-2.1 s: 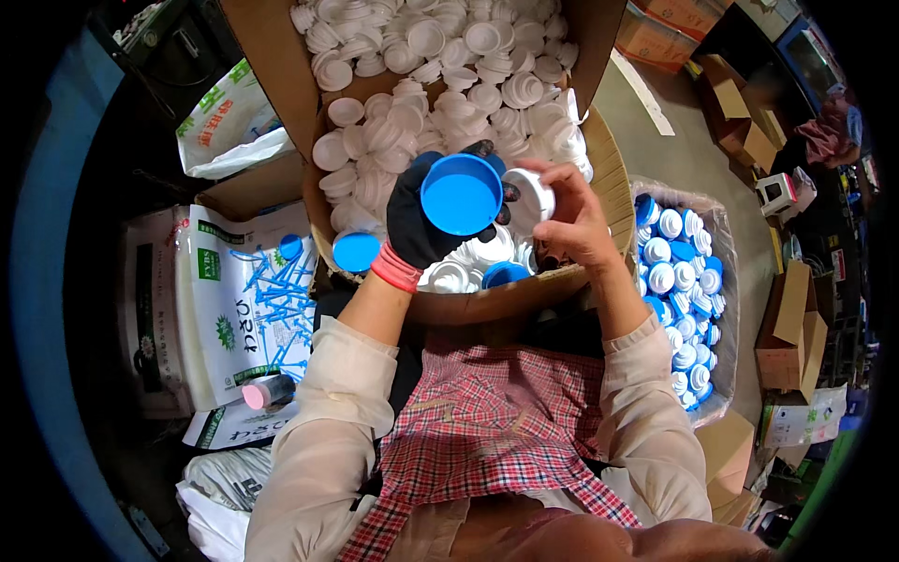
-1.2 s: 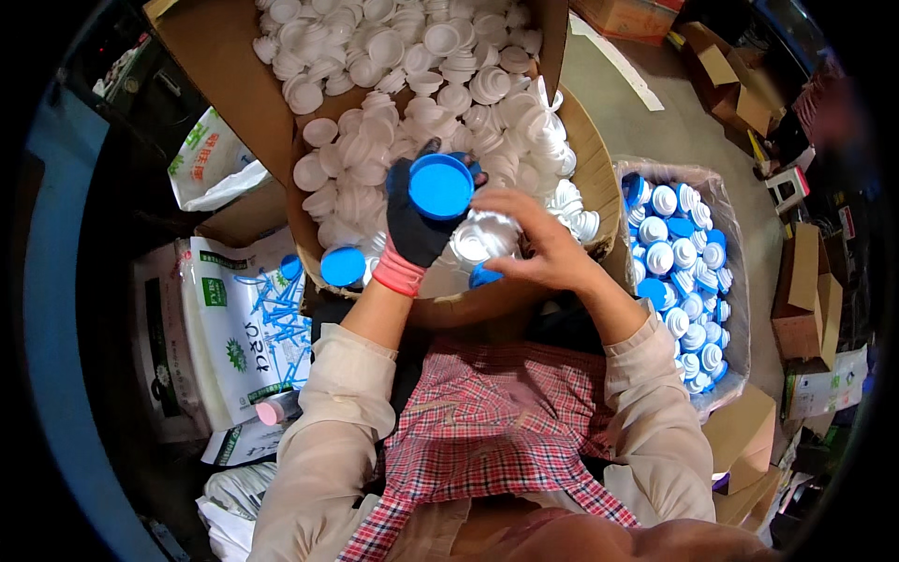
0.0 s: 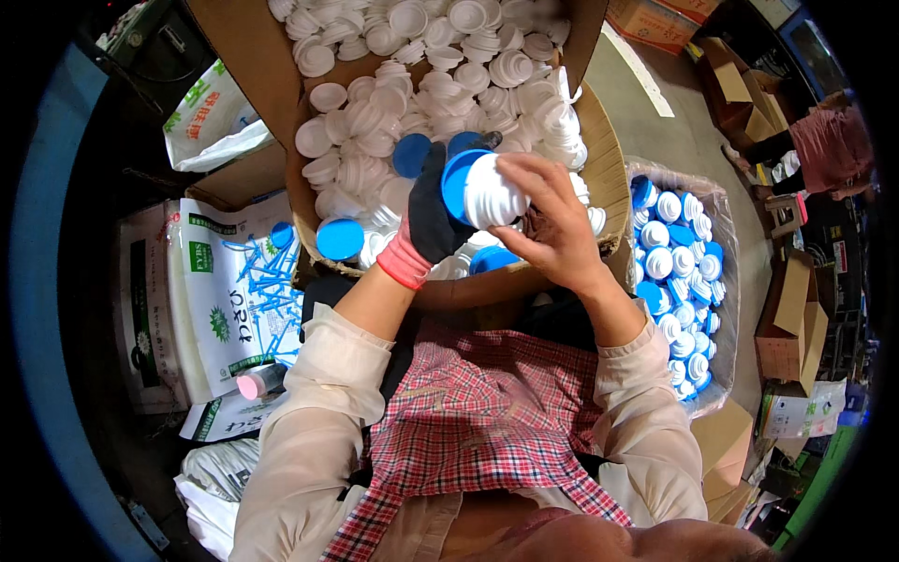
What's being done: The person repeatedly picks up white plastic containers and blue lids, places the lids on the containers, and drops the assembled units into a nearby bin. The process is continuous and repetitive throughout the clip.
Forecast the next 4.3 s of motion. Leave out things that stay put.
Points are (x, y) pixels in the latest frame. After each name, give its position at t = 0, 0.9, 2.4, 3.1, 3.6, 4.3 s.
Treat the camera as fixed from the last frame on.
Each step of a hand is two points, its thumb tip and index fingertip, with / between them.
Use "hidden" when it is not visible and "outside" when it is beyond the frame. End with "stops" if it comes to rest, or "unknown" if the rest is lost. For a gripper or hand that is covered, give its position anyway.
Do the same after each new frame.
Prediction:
blue plastic lid: (461, 185) (467, 176) (719, 296) hidden hidden hidden
white ribbed plastic container: (494, 191) (486, 186) (712, 298) hidden hidden hidden
blue plastic lid: (339, 237) (339, 237) (349, 237) (365, 240) (357, 156) (465, 160)
brown cloth: (546, 227) (546, 227) (546, 227) (546, 227) (537, 221) (492, 203)
left hand: (434, 152)/(486, 149) (502, 211)/(499, 161) (355, 214)/(338, 185) (367, 249)/(348, 198) (322, 134)/(374, 98) (454, 163)/(470, 150)
right hand: (502, 231)/(506, 167) (502, 228)/(489, 174) (712, 290)/(727, 300) (686, 251)/(688, 246) (518, 199)/(518, 184) (507, 206)/(499, 182)

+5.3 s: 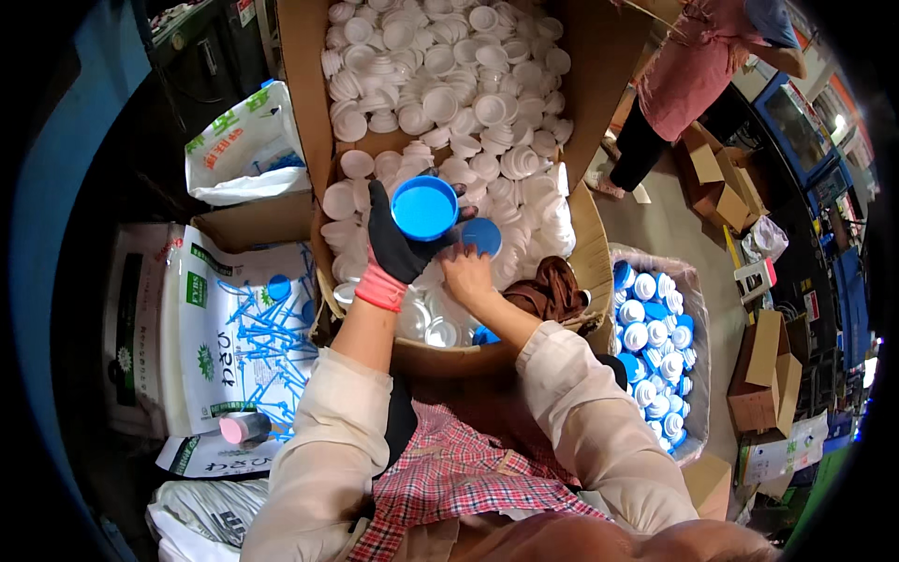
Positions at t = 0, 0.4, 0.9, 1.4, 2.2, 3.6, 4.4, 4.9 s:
blue plastic lid: (424, 208) (431, 217) (476, 242) (487, 250) (488, 258) (514, 269) (526, 231) hidden
white ribbed plastic container: hidden (517, 235) (526, 252) (545, 255) (505, 262) (520, 278) (523, 250) (673, 401)
left hand: (364, 181)/(439, 174) (381, 184)/(441, 172) (450, 212)/(489, 205) (470, 231)/(499, 216) (507, 283)/(502, 231) (511, 293)/(501, 259) (482, 261)/(484, 241) (474, 246)/(471, 238)
right hand: (445, 281)/(444, 252) (539, 239)/(527, 211) (546, 259)/(527, 238) (535, 280)/(558, 229) (511, 291)/(512, 245) (539, 228)/(526, 255) (552, 246)/(544, 244) (678, 403)/(684, 402)

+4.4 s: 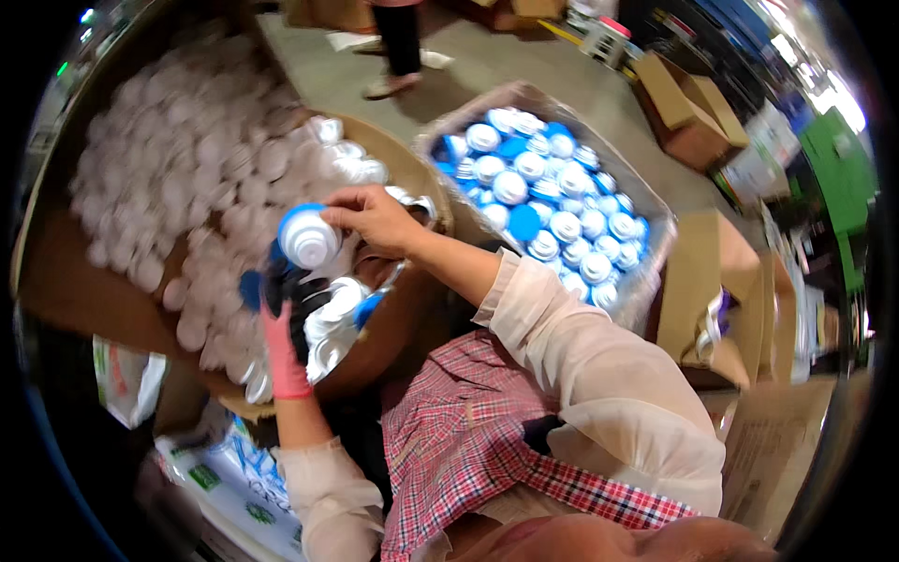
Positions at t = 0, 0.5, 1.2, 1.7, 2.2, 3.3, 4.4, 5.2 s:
white ribbed plastic container: (312, 242) (617, 208) hidden hidden hidden hidden hidden hidden
blue plastic lid: (368, 309) (368, 309) (373, 308) (289, 270) (247, 283) (274, 297) (282, 295) (287, 291)
white ribbed plastic container: hidden hidden hidden hidden hidden (330, 288) (291, 282) (296, 285)
left hand: (287, 287)/(284, 262) (280, 274)/(283, 262) (227, 281)/(234, 269) (256, 266)/(277, 259) (203, 287)/(236, 248) (239, 282)/(271, 262) (282, 283)/(290, 250) (328, 289)/(283, 256)
right hand: (330, 215)/(328, 216) (623, 206)/(628, 201) (379, 292)/(370, 286) (314, 263)/(309, 246) (362, 303)/(354, 289) (363, 293)/(324, 295) (318, 303)/(278, 265) (321, 302)/(281, 272)

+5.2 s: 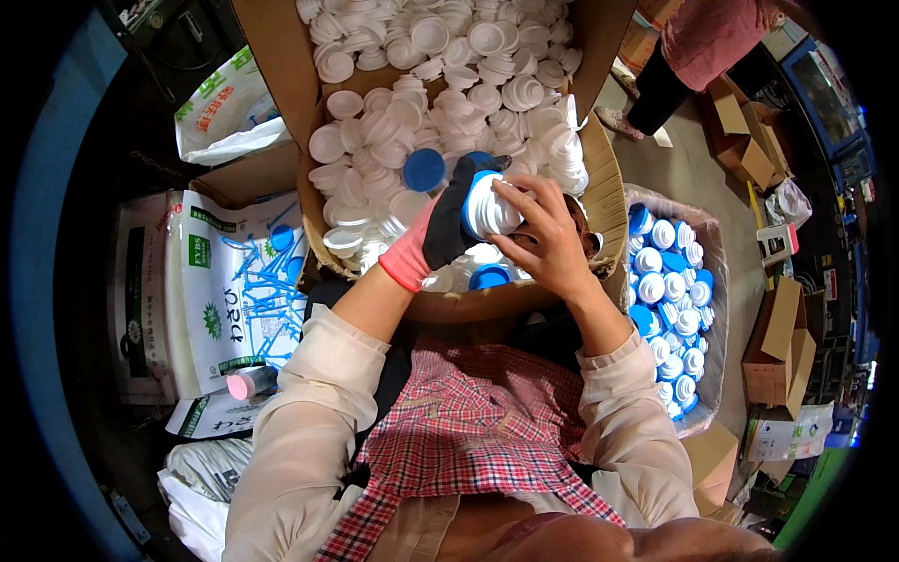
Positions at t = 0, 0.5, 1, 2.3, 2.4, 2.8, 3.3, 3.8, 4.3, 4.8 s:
blue plastic lid: (476, 202) (508, 195) (529, 209) hidden hidden hidden hidden hidden hidden hidden
white ribbed plastic container: (496, 207) (515, 210) (528, 224) hidden hidden hidden hidden hidden hidden hidden
blue plastic lid: (479, 160) (479, 160) (479, 160) (479, 160) (472, 170) (464, 167) (415, 136) (452, 163) (466, 177) (481, 194)
white ribbed plastic container: hidden hidden hidden hidden hidden hidden hidden (499, 192) (501, 221) (506, 247)
left hand: (503, 232)/(495, 174) (504, 235)/(495, 191) (486, 209)/(498, 202) (410, 135)/(421, 135) (413, 137)/(422, 133) (456, 165)/(462, 156) (412, 137)/(426, 99) (411, 134)/(464, 128) (444, 168)/(457, 160) (446, 150)/(490, 164)
right hand: (498, 238)/(499, 187) (549, 168)/(527, 191) (528, 240)/(543, 191) (478, 192)/(483, 148) (477, 192)/(479, 144) (519, 143)/(469, 149) (478, 207)/(468, 193) (508, 199)/(517, 173) (523, 246)/(498, 213) (514, 278)/(494, 239)

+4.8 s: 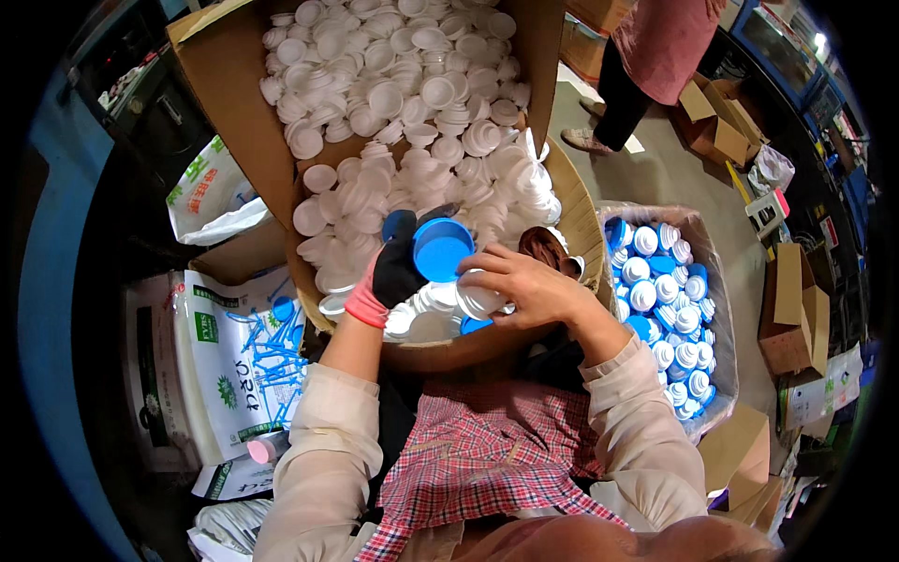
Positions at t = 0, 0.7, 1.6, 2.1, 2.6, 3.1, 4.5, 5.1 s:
blue plastic lid: (444, 250) (423, 237) (429, 251) (466, 252) (482, 255) (702, 288) hidden hidden
white ribbed plastic container: (480, 292) (507, 215) (452, 250) (481, 263) (477, 269) (699, 293) hidden hidden
blue plastic lid: (393, 226) (393, 226) (393, 226) (393, 226) (393, 226) (393, 226) (413, 228) (471, 249)
left hand: (411, 214)/(455, 217) (382, 205)/(439, 194) (463, 268)/(446, 216) (487, 279)/(476, 221) (463, 272)/(467, 232) (443, 243)/(452, 237) (399, 236)/(403, 218) (469, 256)/(469, 243)
right hand: (494, 319)/(467, 287) (505, 250)/(511, 186) (458, 281)/(455, 228) (506, 206)/(481, 233) (477, 276)/(476, 238) (692, 284)/(711, 293) (442, 217)/(435, 204) (544, 243)/(542, 231)

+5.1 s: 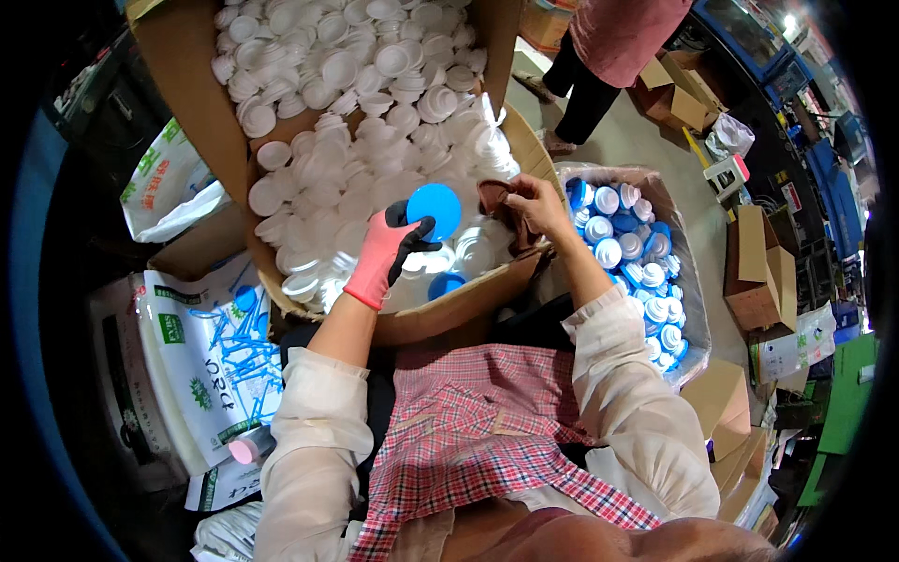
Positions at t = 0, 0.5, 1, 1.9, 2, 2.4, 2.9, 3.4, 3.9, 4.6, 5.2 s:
blue plastic lid: (433, 212) (448, 208) (346, 180) (364, 192) (365, 191) (377, 186) (389, 205) (410, 221) (411, 224) (410, 224) (427, 211)
white ribbed plastic container: hidden hidden hidden (467, 173) (473, 172) (495, 165) (502, 198) (422, 219) (425, 219) (423, 221) (440, 222)
brown cloth: (507, 214) (492, 219) (483, 241) (483, 241) (483, 241) (483, 241) (483, 241) hidden hidden hidden hidden
left hand: (431, 219)/(430, 207) (446, 216)/(444, 199) (317, 172)/(328, 151) (310, 173)/(374, 151) (311, 173)/(374, 151) (325, 165)/(386, 148) (334, 172)/(402, 164) (394, 202)/(420, 198) (395, 199)/(426, 198) (402, 200)/(432, 201) (435, 241)/(428, 201)
right hand: (505, 203)/(503, 191) (492, 184)/(497, 168) (434, 187)/(431, 169) (490, 183)/(469, 146) (501, 182)/(475, 145) (534, 154)/(507, 134) (517, 163)/(484, 175) (438, 250)/(417, 226) (441, 252)/(421, 206) (442, 248)/(420, 206) (439, 218)/(434, 176)

